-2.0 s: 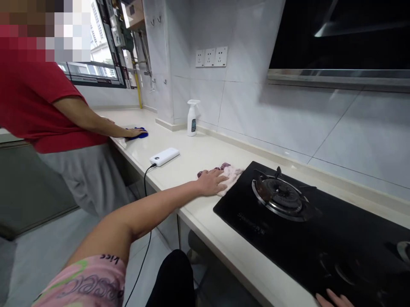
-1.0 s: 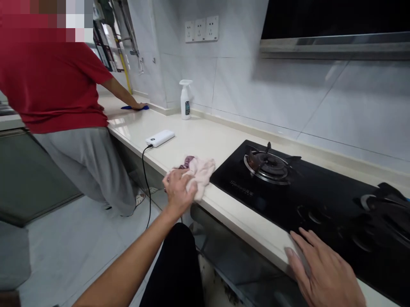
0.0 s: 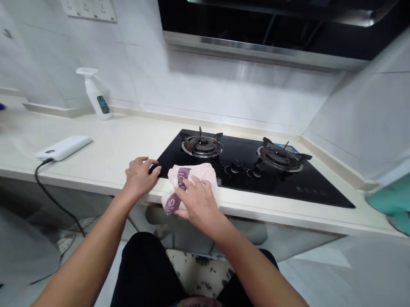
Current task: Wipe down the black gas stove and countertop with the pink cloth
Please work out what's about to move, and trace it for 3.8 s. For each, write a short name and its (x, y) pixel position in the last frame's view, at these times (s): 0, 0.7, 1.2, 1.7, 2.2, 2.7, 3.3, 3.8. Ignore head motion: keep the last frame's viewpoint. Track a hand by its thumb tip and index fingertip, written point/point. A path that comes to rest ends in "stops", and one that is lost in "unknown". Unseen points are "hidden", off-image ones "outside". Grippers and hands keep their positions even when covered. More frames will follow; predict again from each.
pink cloth with purple stripe: (189, 188) (313, 206) (226, 196) (324, 208) (312, 179) (278, 183) (269, 186) (200, 188)
right hand: (177, 213)/(176, 193) (305, 224)/(306, 201) (221, 217)/(219, 197) (318, 219)/(324, 210) (316, 172)/(327, 167) (282, 177)/(284, 168) (261, 188)/(262, 183) (194, 207)/(195, 187)

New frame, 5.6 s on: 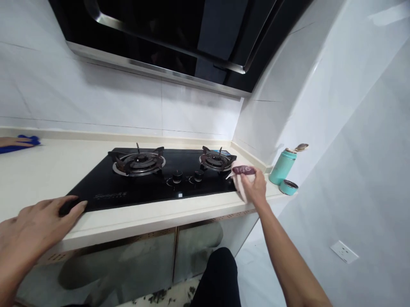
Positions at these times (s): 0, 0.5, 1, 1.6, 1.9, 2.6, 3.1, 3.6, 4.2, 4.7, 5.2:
pink cloth with purple stripe: (243, 180) (218, 185) (200, 169) (187, 171) (186, 172) (175, 172) (147, 200) (168, 172) (188, 167) (184, 169) (185, 198)
right hand: (243, 175)/(249, 167) (219, 183)/(221, 180) (194, 167)/(195, 165) (187, 176)/(184, 173) (193, 178)/(186, 172) (166, 177)/(169, 173) (148, 207)/(144, 198) (169, 172)/(168, 168) (183, 162)/(186, 160) (184, 167)/(188, 159) (190, 197)/(190, 183)

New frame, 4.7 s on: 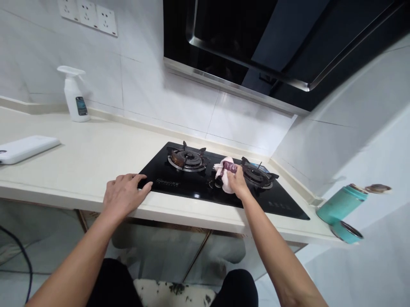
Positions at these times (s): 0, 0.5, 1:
pink cloth with purple stripe: (227, 173) (229, 203) (265, 208)
right hand: (228, 172)/(231, 165) (235, 203)/(235, 190) (258, 205)/(258, 202)

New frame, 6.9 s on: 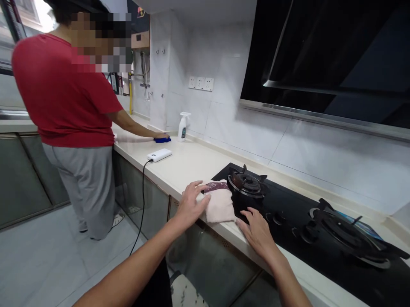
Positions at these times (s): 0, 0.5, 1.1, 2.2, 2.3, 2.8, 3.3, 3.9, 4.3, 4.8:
pink cloth with purple stripe: (218, 200) (223, 193) (177, 173) (190, 201) (174, 189) (198, 203) (252, 238) (232, 228) (248, 240) outside
left hand: (208, 196)/(210, 189) (238, 198)/(236, 188) (185, 173)/(181, 167) (185, 211)/(187, 192) (170, 198)/(172, 181) (201, 212)/(200, 196) (262, 274)/(265, 242) (218, 188)/(219, 181) (221, 192)/(219, 189) (223, 195)/(220, 188)
right hand: (239, 219)/(238, 212) (244, 228)/(245, 218) (243, 228)/(244, 218) (257, 224)/(250, 222) (256, 224)/(250, 222) (263, 220)/(254, 217) (278, 225)/(268, 220) (214, 234)/(224, 209) (238, 248)/(242, 230) outside

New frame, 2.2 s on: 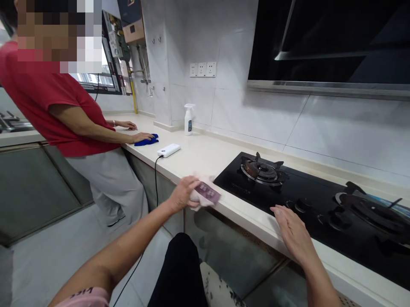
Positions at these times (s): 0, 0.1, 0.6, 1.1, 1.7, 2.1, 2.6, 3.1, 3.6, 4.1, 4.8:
pink cloth with purple stripe: (204, 193) (187, 182) (212, 194) (272, 227) (250, 218) (269, 229) outside (313, 237) (287, 225) outside (248, 215)
left hand: (200, 203)/(199, 185) (183, 191)/(184, 174) (216, 204)/(214, 187) (286, 262)/(288, 230) (232, 178)/(232, 170) (235, 182)/(232, 179) (237, 185)/(233, 178) (239, 186)/(233, 179) (233, 183)/(233, 181) (237, 183)/(234, 182) (231, 177)/(231, 180)
right hand: (277, 212)/(269, 210) (277, 213)/(268, 211) (285, 208)/(273, 205) (302, 213)/(290, 208) (231, 224)/(240, 199) (258, 237)/(261, 219) outside (295, 219)/(297, 214) (268, 212)/(270, 205) outside (229, 218)/(231, 202)

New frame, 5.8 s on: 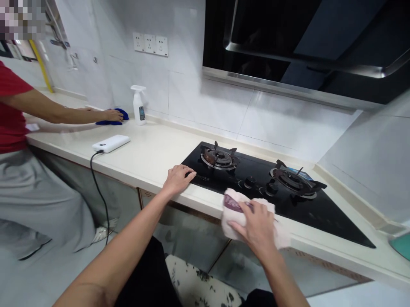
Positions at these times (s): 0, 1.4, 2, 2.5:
pink cloth with purple stripe: (249, 218) (267, 202) (346, 229) (339, 232)
right hand: (232, 218)/(239, 204) (253, 190)/(259, 187) (342, 218)/(352, 220) (339, 221)/(352, 227)

